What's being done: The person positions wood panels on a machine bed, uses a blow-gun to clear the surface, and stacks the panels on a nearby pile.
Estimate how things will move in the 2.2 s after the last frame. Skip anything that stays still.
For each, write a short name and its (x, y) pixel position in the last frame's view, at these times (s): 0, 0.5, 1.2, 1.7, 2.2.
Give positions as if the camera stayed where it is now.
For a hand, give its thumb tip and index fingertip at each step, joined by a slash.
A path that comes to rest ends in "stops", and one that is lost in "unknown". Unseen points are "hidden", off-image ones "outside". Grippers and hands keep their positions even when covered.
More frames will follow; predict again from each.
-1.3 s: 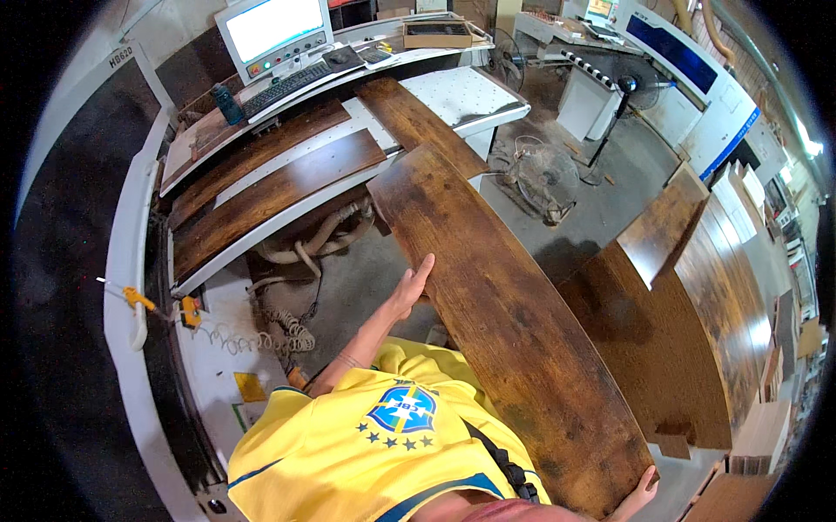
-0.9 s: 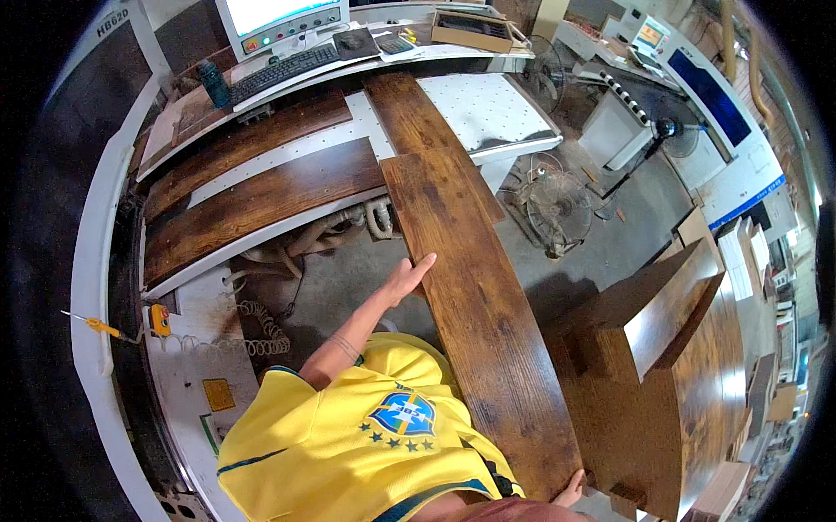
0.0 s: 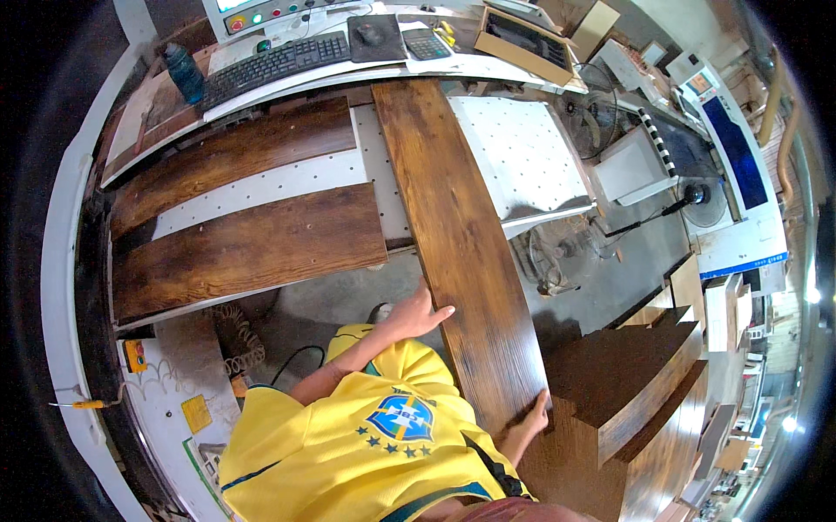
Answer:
long dark brown wood panel: (458, 235) (448, 201) (453, 196) stops
left hand: (450, 308)/(425, 272) (444, 271)/(418, 239) (403, 378)/(395, 367) (357, 384)/(350, 371) (91, 407)/(87, 424)
right hand: (543, 388)/(534, 394) (508, 319)/(507, 318) (431, 358)/(429, 347) (395, 380)/(394, 371) (328, 304)/(333, 297)

